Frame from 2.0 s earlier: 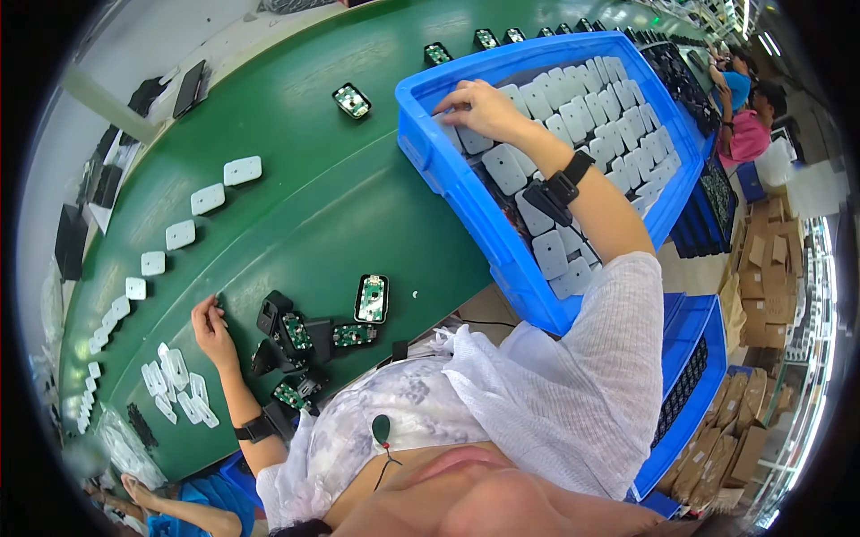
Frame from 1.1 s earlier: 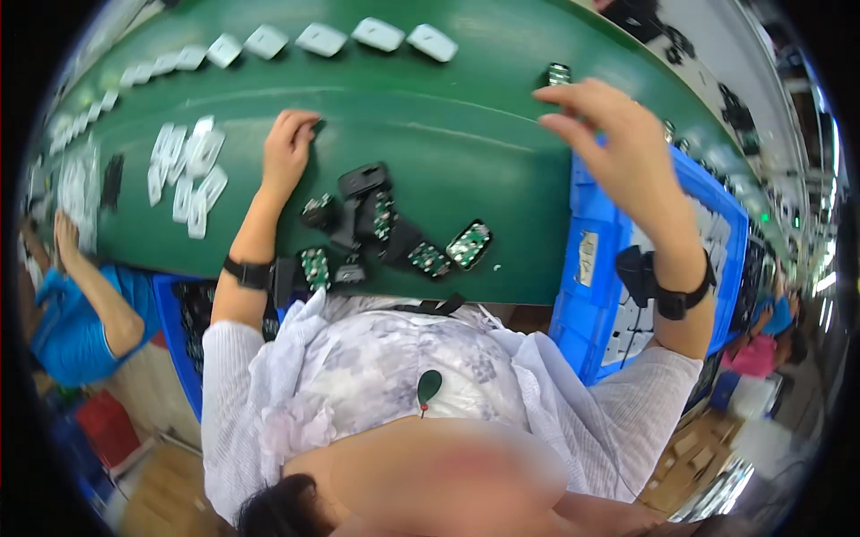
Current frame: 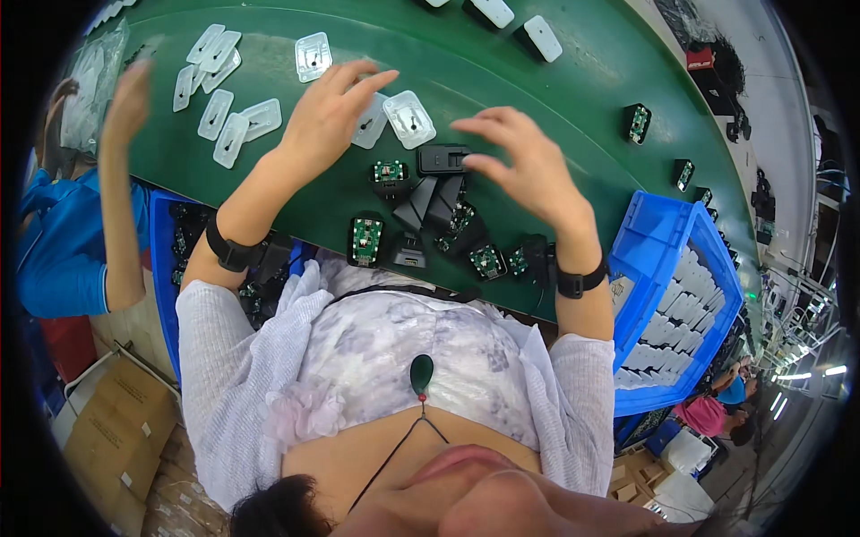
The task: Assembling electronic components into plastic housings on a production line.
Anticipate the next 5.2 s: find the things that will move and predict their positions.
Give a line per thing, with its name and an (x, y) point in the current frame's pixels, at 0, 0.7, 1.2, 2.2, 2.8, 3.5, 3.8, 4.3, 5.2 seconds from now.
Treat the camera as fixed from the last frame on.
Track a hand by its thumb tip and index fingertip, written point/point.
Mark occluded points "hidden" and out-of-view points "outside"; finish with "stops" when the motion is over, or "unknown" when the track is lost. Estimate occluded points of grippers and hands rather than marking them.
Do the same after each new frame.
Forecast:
black housing with circuit board: (442, 160) (501, 125) (447, 109) (526, 38) (693, 281) hidden hidden hidden hidden
white plastic cover: (408, 118) (455, 110) (471, 99) (523, 65) (684, 292) (643, 272) (638, 267) hidden hidden
white plastic cover: (370, 121) (359, 103) hidden hidden (342, 104) (333, 103) (333, 103) (354, 113) (384, 109)
left hand: (364, 103)/(394, 70) (434, 118)/(463, 83) (403, 109)/(442, 86) (464, 83)/(476, 69) (320, 99)/(336, 83) (308, 99)/(328, 81) (311, 97)/(330, 80) (322, 111)/(342, 90) (360, 120)/(401, 101)
right hand: (472, 158)/(464, 125) (511, 143)/(516, 112) (464, 122)/(459, 94) (523, 64)/(551, 17) (683, 289)/(698, 279) (631, 268)/(651, 262) (628, 264)/(645, 255) (694, 236)/(712, 225) (397, 208)/(372, 180)

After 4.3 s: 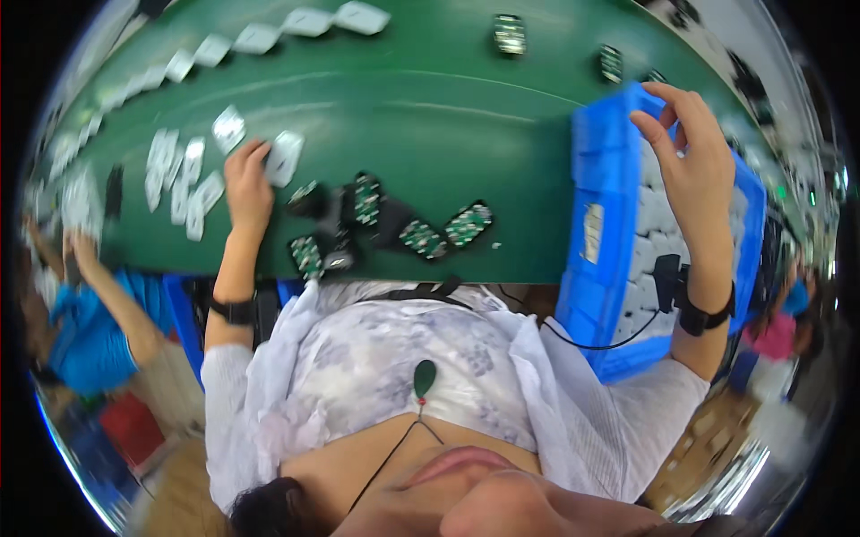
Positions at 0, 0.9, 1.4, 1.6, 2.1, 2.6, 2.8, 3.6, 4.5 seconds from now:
black housing with circuit board: (306, 200) (306, 188) (398, 112) (398, 105) (384, 106) (348, 125) (349, 123) (433, 42) hidden
white plastic cover: (284, 158) (301, 145) (350, 129) (364, 121) (361, 121) (380, 110) (390, 104) (453, 73) (602, 252)
left hand: (257, 168)/(264, 145) (284, 162)/(307, 133) (335, 145)/(338, 112) (352, 142)/(352, 108) (337, 130)/(346, 92) (321, 142)/(343, 108) (332, 145)/(344, 107) (365, 108)/(373, 83) (292, 132)/(298, 126)
right hand: (633, 117)/(651, 95) (328, 223)/(298, 208) (416, 116)/(382, 101) (397, 108)/(412, 71) (399, 118)/(397, 96) (368, 132)/(354, 113) (367, 132)/(350, 114) (459, 65)/(471, 8) (603, 249)/(617, 234)

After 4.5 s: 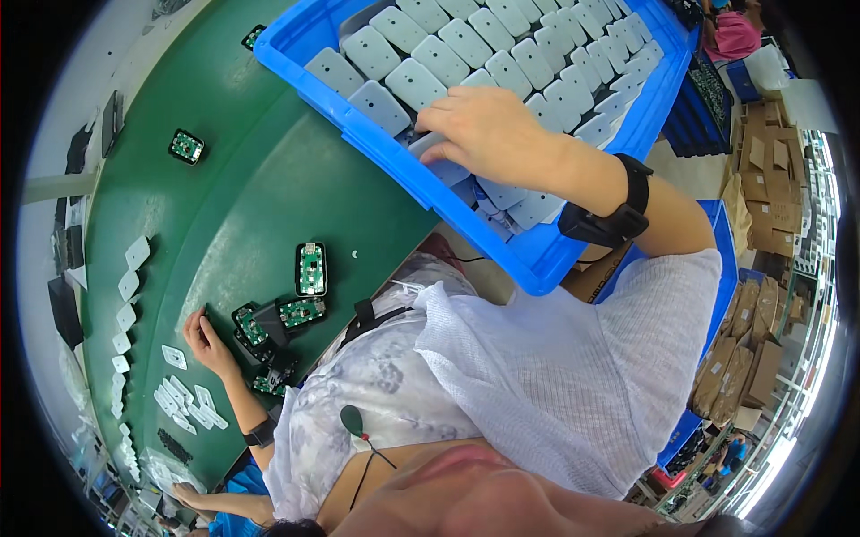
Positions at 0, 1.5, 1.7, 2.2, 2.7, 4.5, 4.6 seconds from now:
black housing with circuit board: (250, 325) hidden (260, 310) (216, 227) (202, 253) (318, 81) (366, 61)
white plastic cover: (173, 357) (173, 358) (177, 353) (188, 327) (202, 308) (343, 89) (397, 89)
left hand: (202, 317)/(202, 309) (191, 360)/(173, 351) (186, 361)/(163, 335) (192, 339)/(173, 317) (210, 312)/(183, 295) (178, 312)/(174, 301) (180, 316)/(177, 305)
right hand: (429, 158)/(429, 129) (294, 340)/(246, 350) (287, 322)/(246, 329) (227, 239)/(211, 238) (212, 257)/(190, 254) (353, 71)/(317, 32) (412, 74)/(378, 33)

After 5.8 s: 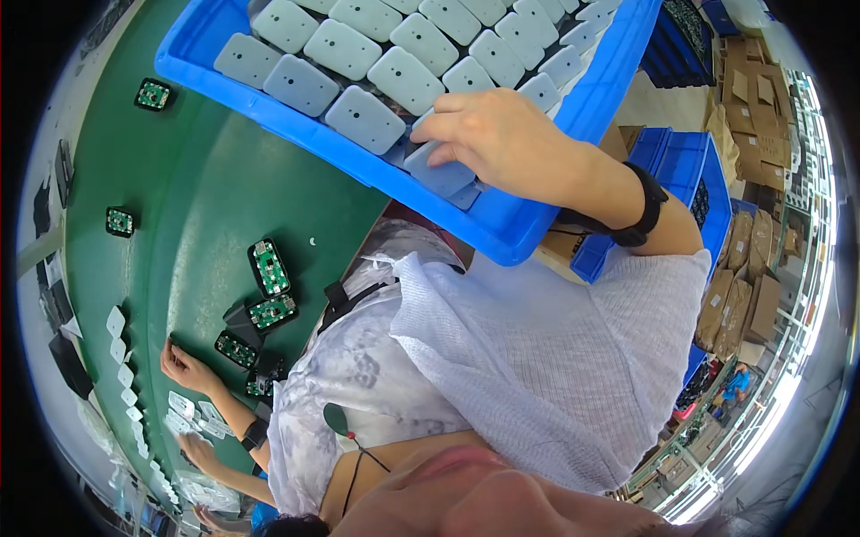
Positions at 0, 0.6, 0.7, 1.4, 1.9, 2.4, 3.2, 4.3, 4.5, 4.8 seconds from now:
black housing with circuit board: (259, 385) (259, 385) (259, 385) (259, 385) (259, 385) (259, 385) (259, 385) (278, 375) (288, 354) (276, 329)
left hand: (172, 344)/(166, 336) (173, 344)/(166, 336) (173, 344)/(166, 336) (173, 345)/(166, 338) (182, 345)/(175, 341) (303, 482)/(297, 479) (450, 308)/(449, 304) (340, 357)/(341, 352) (351, 374)/(346, 369) (324, 435)/(316, 429)
right hand: (442, 156)/(436, 145) (458, 152)/(439, 138) (450, 157)/(433, 143) (446, 154)/(426, 147) (459, 143)/(428, 129) (312, 127)/(270, 146) (247, 400)/(239, 411) (285, 379)/(275, 394) (276, 354)/(279, 368) (249, 346)/(260, 366)

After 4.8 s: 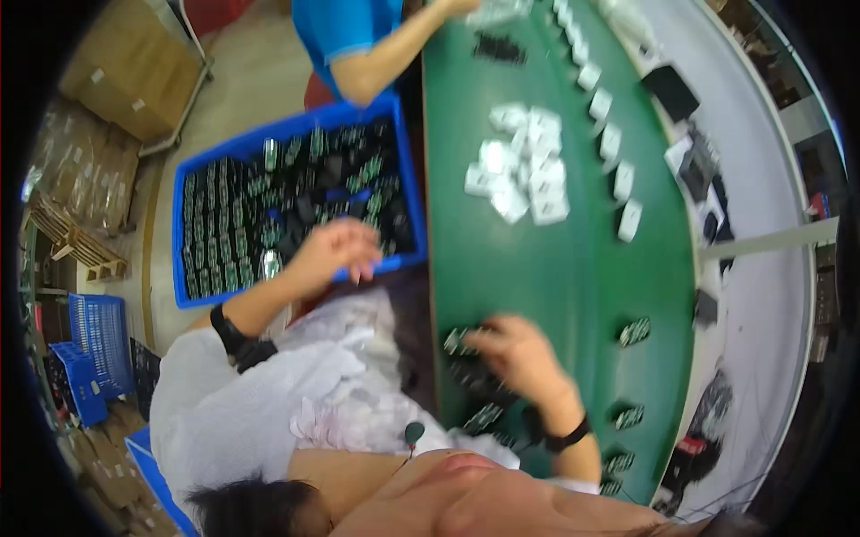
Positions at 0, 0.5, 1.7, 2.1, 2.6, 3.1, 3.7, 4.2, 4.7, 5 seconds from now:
black housing with circuit board: (465, 342) (446, 331) (476, 331) stops
newspaper sheet: hidden hidden hidden (263, 347) (263, 347) (280, 343) (289, 335) (246, 347) (91, 365) (149, 333)
left hand: (360, 246)/(371, 238) (275, 287)/(287, 254) (284, 304)/(287, 266) (267, 320)/(270, 306) (277, 357)/(280, 351) (322, 361)/(321, 357) (325, 351)/(324, 349) (272, 373)/(277, 376) (147, 323)/(150, 317) (123, 283)/(102, 271)
right hand: (492, 349)/(475, 334) (366, 321)/(357, 303) (304, 298)/(306, 288) (305, 292)/(302, 275) (300, 273)/(299, 265) (321, 299)/(320, 294) (332, 314)/(333, 308) (338, 299)/(337, 293) (183, 368)/(160, 310) (223, 317)/(224, 275)

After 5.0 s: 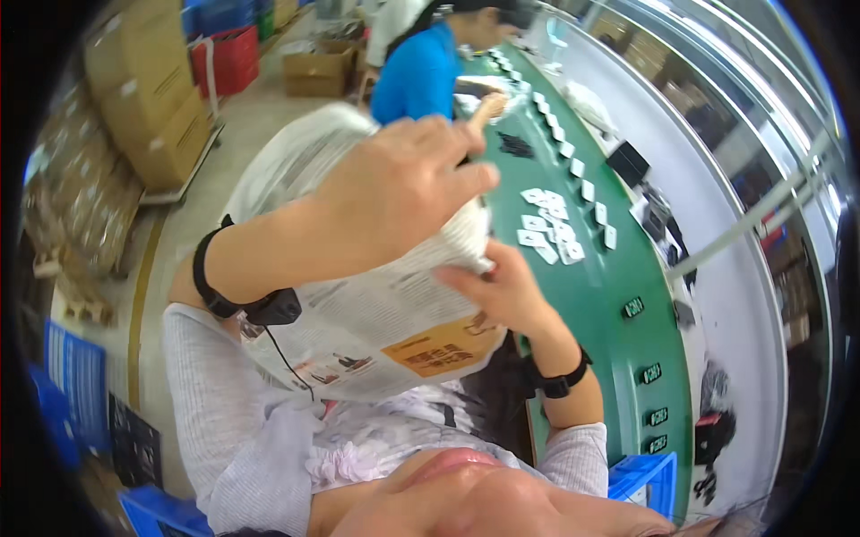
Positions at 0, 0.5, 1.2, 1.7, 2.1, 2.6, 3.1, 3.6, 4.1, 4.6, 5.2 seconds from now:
newspaper sheet: (370, 282) (620, 299) (604, 534) outside outside outside outside outside outside outside outside
left hand: (457, 199)/(483, 175) (620, 125)/(628, 124) (697, 463)/(696, 457) (661, 485)/(665, 482) (591, 516)/(617, 526) unknown
right hand: (445, 276)/(443, 248) (745, 367)/(750, 350) unknown

